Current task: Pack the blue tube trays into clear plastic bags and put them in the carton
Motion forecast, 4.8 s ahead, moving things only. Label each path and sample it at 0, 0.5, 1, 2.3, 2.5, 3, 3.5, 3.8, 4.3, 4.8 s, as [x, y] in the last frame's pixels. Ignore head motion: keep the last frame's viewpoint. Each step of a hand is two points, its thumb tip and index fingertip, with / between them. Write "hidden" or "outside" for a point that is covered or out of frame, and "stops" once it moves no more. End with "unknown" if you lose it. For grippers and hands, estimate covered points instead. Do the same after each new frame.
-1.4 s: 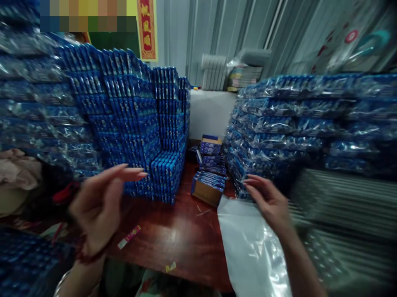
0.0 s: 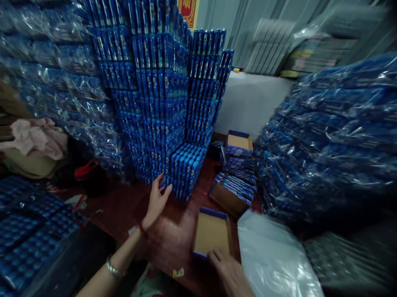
tray of blue tubes: [188, 157] [188, 158] [208, 186] [211, 244] [205, 250] [190, 247] [204, 255] [207, 257] stops
shallow blue cardboard box: [213, 234] [209, 244] [209, 244] [209, 256] [202, 263] [188, 257] [201, 265] [205, 266] stops
clear plastic bag: [273, 260] [273, 260] [273, 260] [273, 260] [273, 260] [273, 260] [273, 260] [284, 289] [291, 286] [256, 247]
left hand: [170, 185]/[163, 175] [188, 175]/[171, 160] [202, 210]/[185, 185] [214, 218]/[213, 206] [208, 225]/[210, 217] [193, 223]/[193, 214] [205, 230]/[206, 220] [207, 231]/[205, 216] [247, 273]/[263, 248] unknown
right hand: [215, 272]/[207, 267] [207, 146]/[203, 148] [225, 169]/[224, 169] [218, 210]/[220, 204] [218, 221]/[216, 213] [209, 239]/[209, 226] outside [275, 296]/outside [261, 255]/[254, 253] [251, 234]/[255, 241]

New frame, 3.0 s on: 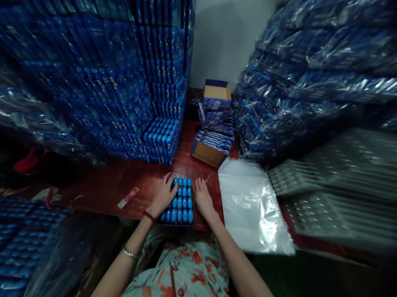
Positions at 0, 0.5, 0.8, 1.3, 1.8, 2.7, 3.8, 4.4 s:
tray of blue tubes: [179, 200] [191, 203] stops
shallow blue cardboard box: [178, 208] [189, 210] stops
clear plastic bag: [251, 206] [251, 206] [251, 205] [255, 204] [230, 186] [189, 171] [185, 182] [186, 185]
left hand: [177, 183]/[177, 175] [189, 185]/[189, 177] [190, 185]/[188, 174] [224, 205]/[236, 185] unknown
right hand: [195, 190]/[194, 180] [265, 259]/[262, 261] [245, 212]/[246, 213] [235, 190]/[230, 189] [226, 178]/[230, 182] [207, 179]/[203, 178] [201, 193]/[201, 188] [205, 202]/[201, 197]

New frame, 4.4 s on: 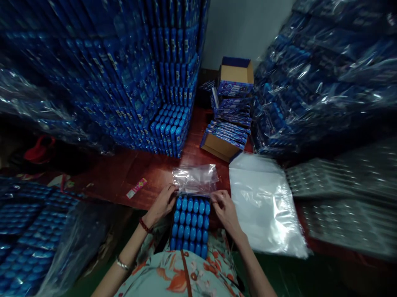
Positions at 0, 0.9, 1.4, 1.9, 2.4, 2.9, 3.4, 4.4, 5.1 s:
tray of blue tubes: [191, 225] [189, 225] [187, 220] [193, 188] [198, 173] [191, 175] [189, 170] [185, 169] [192, 176]
shallow blue cardboard box: [190, 230] [189, 230] [187, 225] [194, 205] [196, 188] [190, 189] [190, 188] [186, 186] [195, 190]
clear plastic bag: [195, 181] [189, 202] [187, 207] [195, 195] [196, 175] [187, 181] [186, 181] [185, 171] [194, 179]
left hand: [175, 195]/[180, 192] [165, 235]/[171, 235] [167, 239]/[170, 243] [170, 192]/[172, 197] [174, 149]/[175, 147] [175, 136]/[182, 138] [175, 142]/[184, 143] [160, 141]/[169, 148] [186, 196]/[198, 197]
right hand: [214, 199]/[210, 194] [216, 241]/[207, 237] [210, 244]/[204, 242] [230, 195]/[223, 197] [234, 145]/[235, 149] [183, 143]/[176, 136] [184, 142]/[179, 136] unknown

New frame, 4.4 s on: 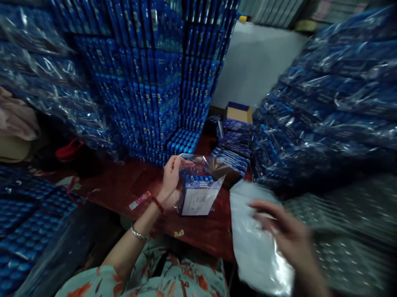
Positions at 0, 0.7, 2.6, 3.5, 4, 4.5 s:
tray of blue tubes: [197, 183] [200, 192] [165, 224] [1, 206] [10, 197] [18, 191]
shallow blue cardboard box: [197, 198] [202, 205] [165, 237] [13, 209] [21, 201] [27, 195]
clear plastic bag: [200, 183] [203, 194] [165, 228] [3, 206] [12, 198] [19, 191]
left hand: [181, 156]/[186, 163] [194, 210]/[205, 212] [144, 215]/[144, 205] outside unknown

